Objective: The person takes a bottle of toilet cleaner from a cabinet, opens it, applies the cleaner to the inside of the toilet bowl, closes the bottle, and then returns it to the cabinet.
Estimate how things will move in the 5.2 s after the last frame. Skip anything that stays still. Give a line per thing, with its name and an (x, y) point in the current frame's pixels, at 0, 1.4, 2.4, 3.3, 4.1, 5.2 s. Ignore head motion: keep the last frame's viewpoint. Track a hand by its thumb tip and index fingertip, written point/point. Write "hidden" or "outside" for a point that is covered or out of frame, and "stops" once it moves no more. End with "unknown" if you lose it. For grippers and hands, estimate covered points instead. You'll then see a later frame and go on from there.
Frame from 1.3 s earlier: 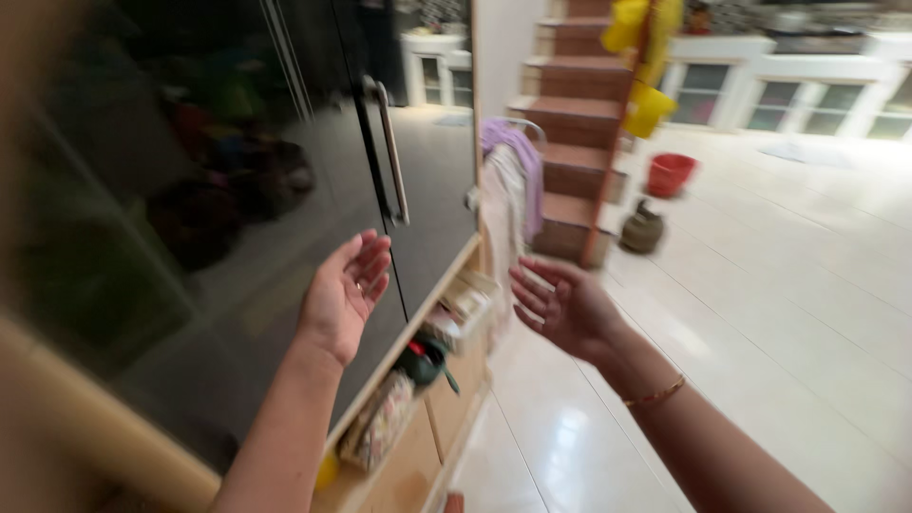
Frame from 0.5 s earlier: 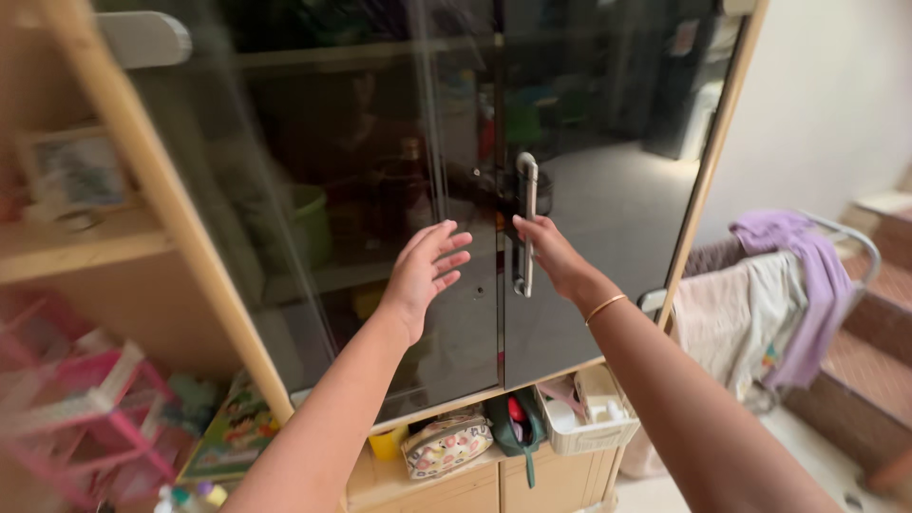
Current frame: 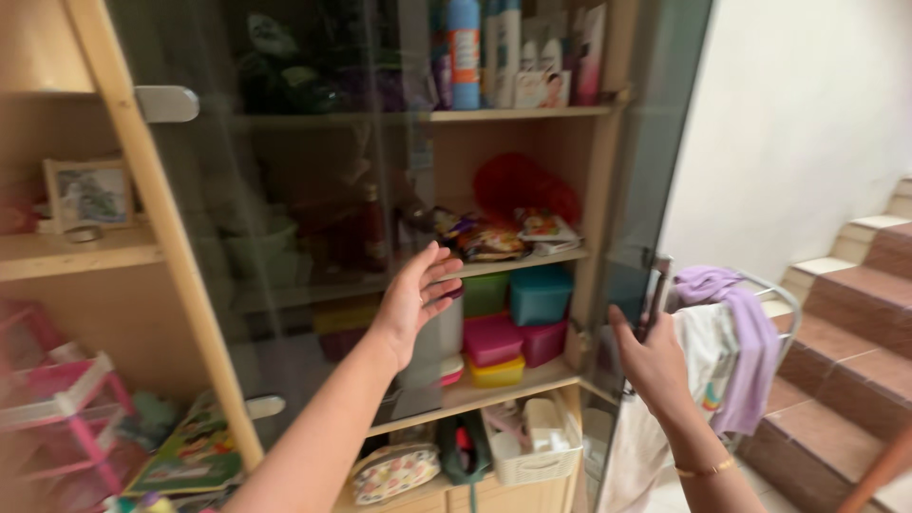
blue Vixal cleaner bottle: (465, 54) (463, 58) (346, 178) hidden hidden hidden
orange bottle cap: hidden outside (312, 54) hidden hidden hidden
tinted glass cabinet door with handle: (648, 207) (639, 115) hidden hidden hidden hidden
left hand: (432, 246)/(451, 253) (457, 38)/(451, 48) (377, 229)/(341, 192) unknown
right hand: (613, 312)/(639, 325) (444, 36)/(477, 11) (338, 67)/(273, 75) unknown

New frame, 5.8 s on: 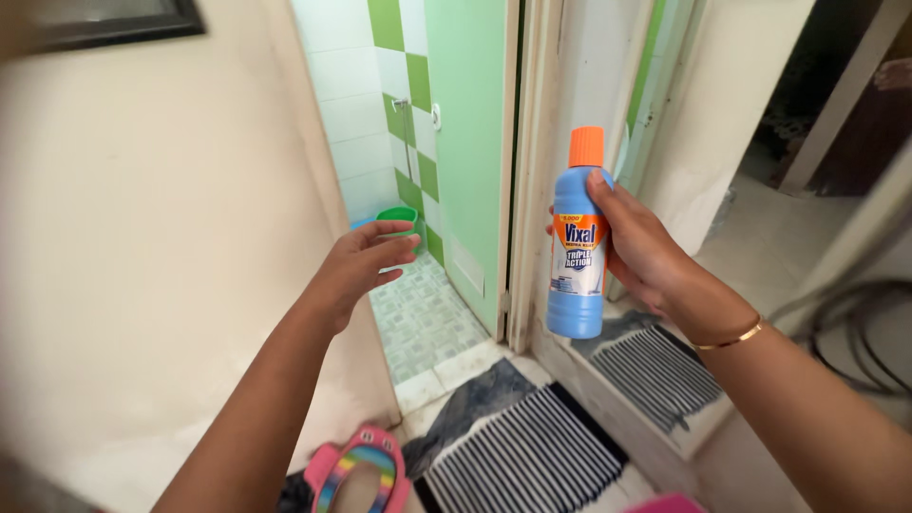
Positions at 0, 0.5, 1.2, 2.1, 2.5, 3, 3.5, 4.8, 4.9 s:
blue Vixal cleaner bottle: (579, 251) (509, 146) (429, 128) (356, 128) (316, 126) (289, 140) (279, 146) (253, 144) (259, 138)
orange bottle cap: (586, 147) (504, 83) (432, 96) (350, 101) (312, 104) (285, 121) (268, 129) (264, 128) (251, 117)
left hand: (411, 241)/(410, 229) (449, 145)/(446, 147) (442, 129)/(422, 117) (364, 124)/(354, 123) (324, 125)/(309, 121) (299, 139)/(281, 137) (287, 142)/(266, 142) (215, 139)/(214, 161) (214, 141)/(213, 164)
right hand: (594, 169)/(564, 186) (514, 97)/(496, 113) (425, 88)/(429, 102) (346, 95)/(356, 105) (311, 98)/(311, 99) (279, 111)/(282, 119) (264, 123)/(265, 128) (254, 125)/(255, 131) (252, 126)/(255, 117)

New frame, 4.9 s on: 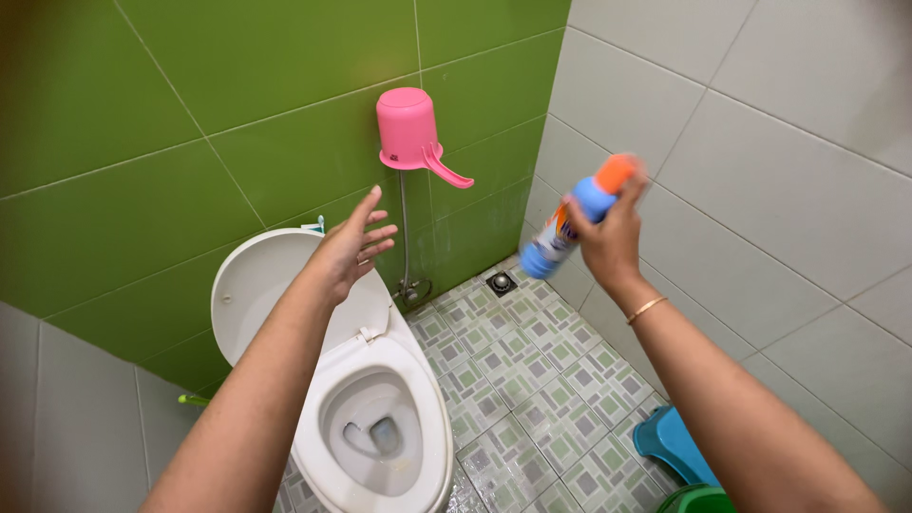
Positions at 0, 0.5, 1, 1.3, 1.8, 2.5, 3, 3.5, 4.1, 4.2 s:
blue Vixal cleaner bottle: (564, 228) (551, 232) (499, 251) (435, 266) (388, 299) (342, 284) (334, 285) (339, 280) (353, 280) (353, 279)
orange bottle cap: (617, 172) (616, 227) (509, 201) (437, 184) (353, 223) (321, 200) (285, 231) (294, 240) (308, 236) (305, 235)
left hand: (375, 193)/(386, 214) (380, 226)/(383, 236) (370, 244)/(372, 247) (367, 234)/(368, 233) (355, 227)/(366, 225) (320, 202)/(330, 196) (299, 221)/(275, 224) (302, 236)/(310, 232) (321, 236)/(314, 231) (319, 243)/(324, 213)
right hand: (582, 196)/(634, 175) (589, 209)/(614, 212) (524, 213)/(493, 228) (431, 217)/(441, 210) (371, 257)/(355, 258) (318, 284)/(334, 270) (313, 301)/(338, 265) (319, 300)/(340, 253) (336, 299)/(356, 255) (337, 298)/(358, 253)

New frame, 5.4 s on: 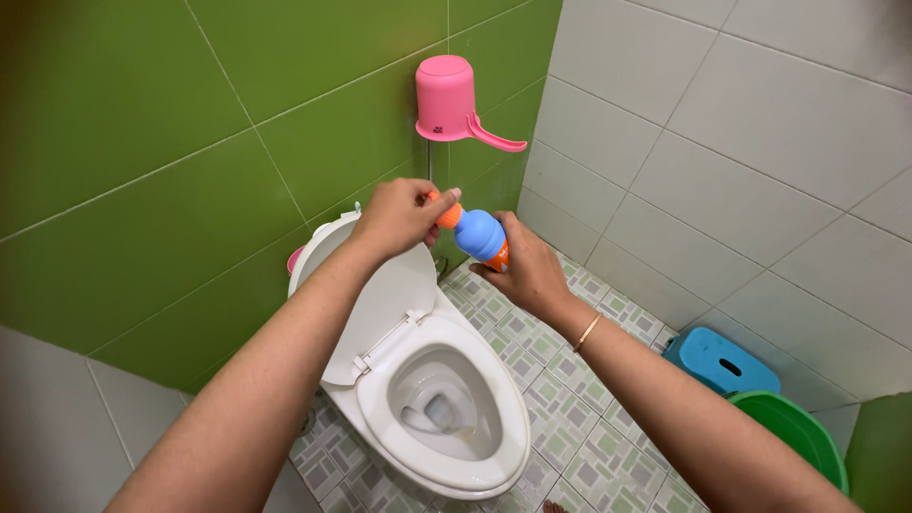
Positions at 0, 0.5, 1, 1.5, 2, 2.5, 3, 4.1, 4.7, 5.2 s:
blue Vixal cleaner bottle: (493, 251) (497, 285) (479, 363) (471, 372) (471, 389) (458, 395) (453, 393) (454, 412) (461, 413) (471, 416)
orange bottle cap: (445, 212) (392, 245) (376, 355) (375, 376) (371, 396) (374, 401) (376, 404) (377, 412) (387, 411) (388, 414)
left hand: (455, 194)/(443, 213) (396, 251)/(393, 228) (386, 363)/(384, 346) (383, 381)/(382, 366) (380, 404)/(370, 392) (383, 410)/(376, 399) (384, 411)/(377, 402) (385, 418)/(378, 407) (394, 419)/(388, 408) (395, 422)/(389, 410)
right hand: (471, 271)/(492, 222) (474, 309)/(490, 260) (467, 387)/(472, 346) (460, 393)/(463, 358) (463, 408)/(464, 378) (453, 409)/(460, 385) (441, 404)/(455, 382) (457, 419)/(440, 413) (466, 418)/(453, 420) (478, 420)/(477, 424)

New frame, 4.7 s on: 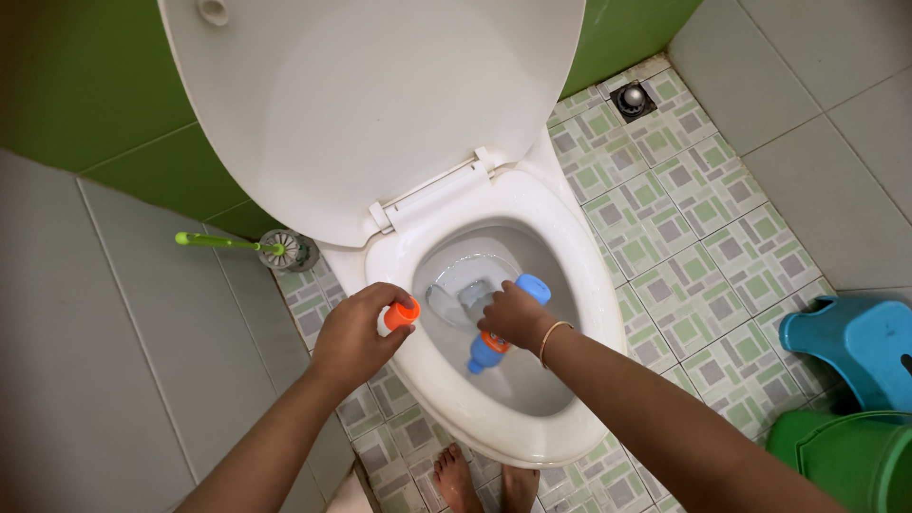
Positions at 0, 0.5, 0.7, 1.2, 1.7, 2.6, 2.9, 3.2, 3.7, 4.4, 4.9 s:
blue Vixal cleaner bottle: (507, 322) (520, 332) (530, 334) (532, 325) (494, 298) (500, 293) (500, 305) (501, 310) (505, 332) (508, 376) (566, 272)
orange bottle cap: (400, 313) (401, 318) (409, 320) (413, 314) (414, 301) (411, 310) (413, 312) (414, 313) (417, 322) (432, 334) (392, 324)
left hand: (410, 328)/(404, 308) (411, 334)/(405, 313) (417, 336)/(411, 315) (422, 329)/(416, 308) (423, 316)/(417, 294) (418, 326)/(413, 304) (421, 328)/(416, 306) (424, 329)/(418, 307) (424, 337)/(419, 317) (441, 351)/(437, 307) (402, 342)/(394, 299)
right hand: (513, 332)/(493, 327) (529, 340)/(525, 344) (535, 342)/(537, 346) (541, 349)/(521, 312) (475, 300)/(491, 299) (499, 271)/(496, 284) (507, 282)/(500, 297) (514, 291)/(503, 303) (527, 316)/(505, 321) (514, 356)/(501, 364) (548, 283)/(578, 270)

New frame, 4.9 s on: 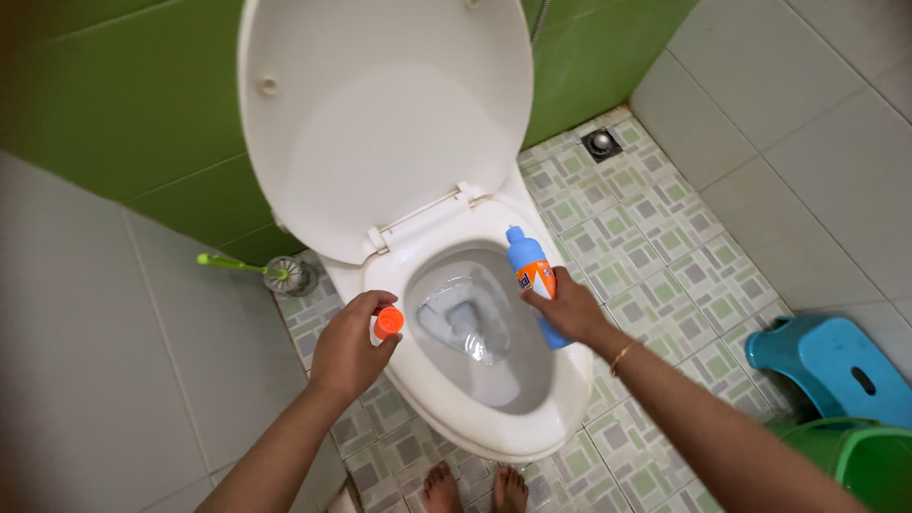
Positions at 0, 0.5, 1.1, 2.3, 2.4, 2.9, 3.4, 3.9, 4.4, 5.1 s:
blue Vixal cleaner bottle: (539, 285) (527, 246) (458, 271) (562, 402) (582, 411) (648, 404) (645, 335) (596, 255) (624, 276) (711, 391)
orange bottle cap: (388, 322) (347, 317) (334, 319) (415, 342) (427, 345) (480, 342) (471, 319) (421, 301) (414, 314) (483, 346)
left hand: (396, 338)/(390, 301) (357, 331)/(346, 297) (344, 332)/(335, 298) (425, 361)/(424, 323) (435, 364)/(435, 326) (484, 363)/(487, 326) (476, 339)/(477, 304) (428, 318)/(427, 285) (420, 332)/(423, 301) (487, 366)/(494, 331)
right hand: (522, 293)/(550, 284) (512, 259)/(540, 238) (455, 294)/(461, 256) (580, 431)/(564, 384) (601, 440)/(586, 393) (657, 434)/(647, 381) (644, 364)/(657, 322) (584, 281)/(610, 246) (603, 295)/(630, 256) (687, 412)/(709, 366)

